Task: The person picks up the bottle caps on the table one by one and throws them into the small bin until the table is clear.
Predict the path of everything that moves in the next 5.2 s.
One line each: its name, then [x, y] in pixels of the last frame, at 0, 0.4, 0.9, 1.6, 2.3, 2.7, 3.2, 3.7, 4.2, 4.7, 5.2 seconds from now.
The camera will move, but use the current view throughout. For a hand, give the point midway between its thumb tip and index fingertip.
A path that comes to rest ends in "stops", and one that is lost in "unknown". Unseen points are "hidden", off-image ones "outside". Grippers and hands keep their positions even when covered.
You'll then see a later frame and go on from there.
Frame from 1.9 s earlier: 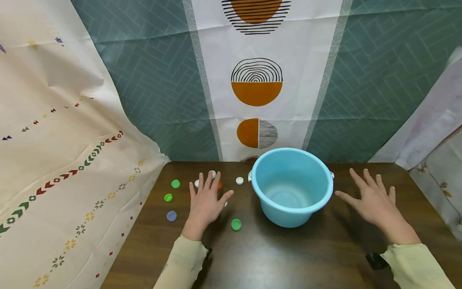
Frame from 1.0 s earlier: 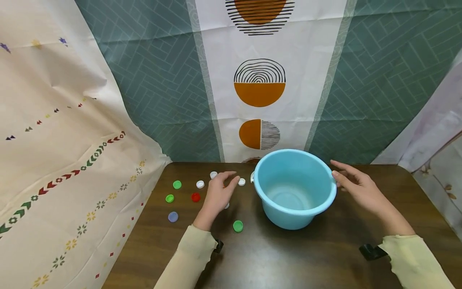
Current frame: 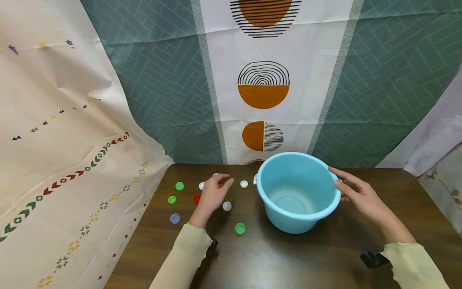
white bottle cap: [244, 184] [244, 184] [244, 184] [244, 184] [244, 184] [243, 185] [238, 181] [231, 177] [230, 168] [237, 157] [253, 155]
left hand: [230, 178] [218, 175] [229, 177] [243, 183] [243, 185] [242, 186] [237, 182] [230, 178] [230, 168] [237, 159] [253, 157]

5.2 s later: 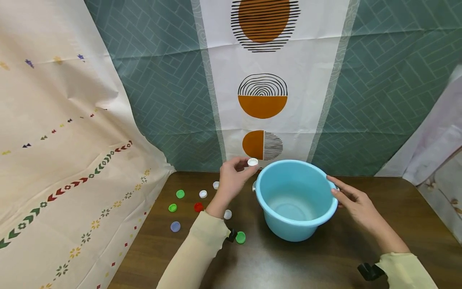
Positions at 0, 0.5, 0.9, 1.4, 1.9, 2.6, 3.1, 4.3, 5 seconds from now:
white bottle cap: [253, 162] [265, 163] [276, 164] [286, 169] [290, 170] [279, 209] stops
left hand: [253, 164] [266, 164] [277, 166] [286, 171] [290, 172] [286, 167] [254, 162] [219, 196] [222, 199]

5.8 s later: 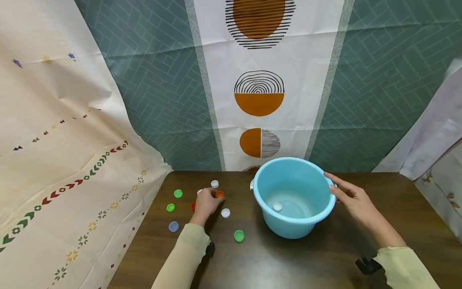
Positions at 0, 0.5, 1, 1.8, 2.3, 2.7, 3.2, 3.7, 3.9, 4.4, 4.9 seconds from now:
orange bottle cap: [219, 194] [217, 185] [216, 178] [216, 170] [222, 163] [227, 160] [234, 158] [243, 156] [245, 156] [255, 157] [267, 158]
left hand: [219, 196] [217, 186] [217, 179] [217, 169] [223, 164] [228, 161] [235, 158] [243, 157] [246, 157] [255, 159] [268, 160]

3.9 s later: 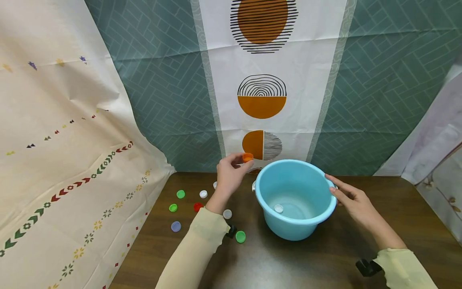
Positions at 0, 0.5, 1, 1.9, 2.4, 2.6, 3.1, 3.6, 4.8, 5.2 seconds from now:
orange bottle cap: [248, 157] [257, 159] [269, 160] [284, 161] [288, 163] [289, 163] [296, 212] stops
left hand: [248, 159] [258, 160] [270, 161] [285, 163] [289, 164] [290, 164] [289, 163] [274, 161] [241, 190] [242, 206]

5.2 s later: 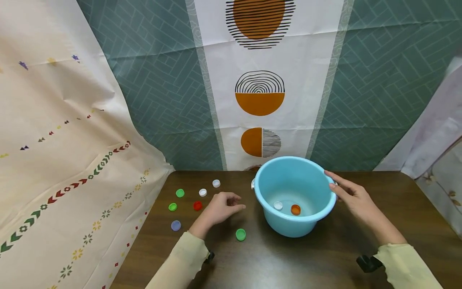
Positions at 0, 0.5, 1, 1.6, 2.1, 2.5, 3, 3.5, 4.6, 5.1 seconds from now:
green bottle cap: [240, 234] [240, 234] [240, 234] [242, 233] [238, 215] [230, 187] [222, 175] [224, 172] [238, 165] [248, 162]
left hand: [241, 204] [243, 230] [239, 237] [240, 236] [237, 218] [230, 189] [223, 177] [224, 173] [237, 166] [248, 162]

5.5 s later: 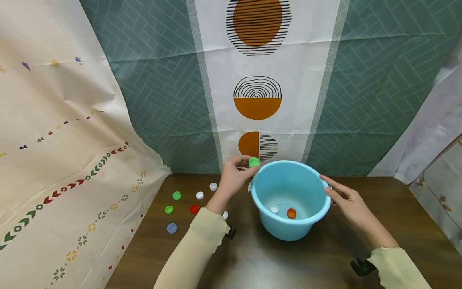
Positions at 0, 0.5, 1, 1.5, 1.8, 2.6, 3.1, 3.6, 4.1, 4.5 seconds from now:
green bottle cap: [254, 162] [262, 163] [268, 165] [270, 164] [273, 164] [292, 200] stops
left hand: [255, 164] [265, 163] [273, 164] [276, 165] [277, 166] [281, 165] [270, 160] [234, 159] [223, 184] [227, 203]

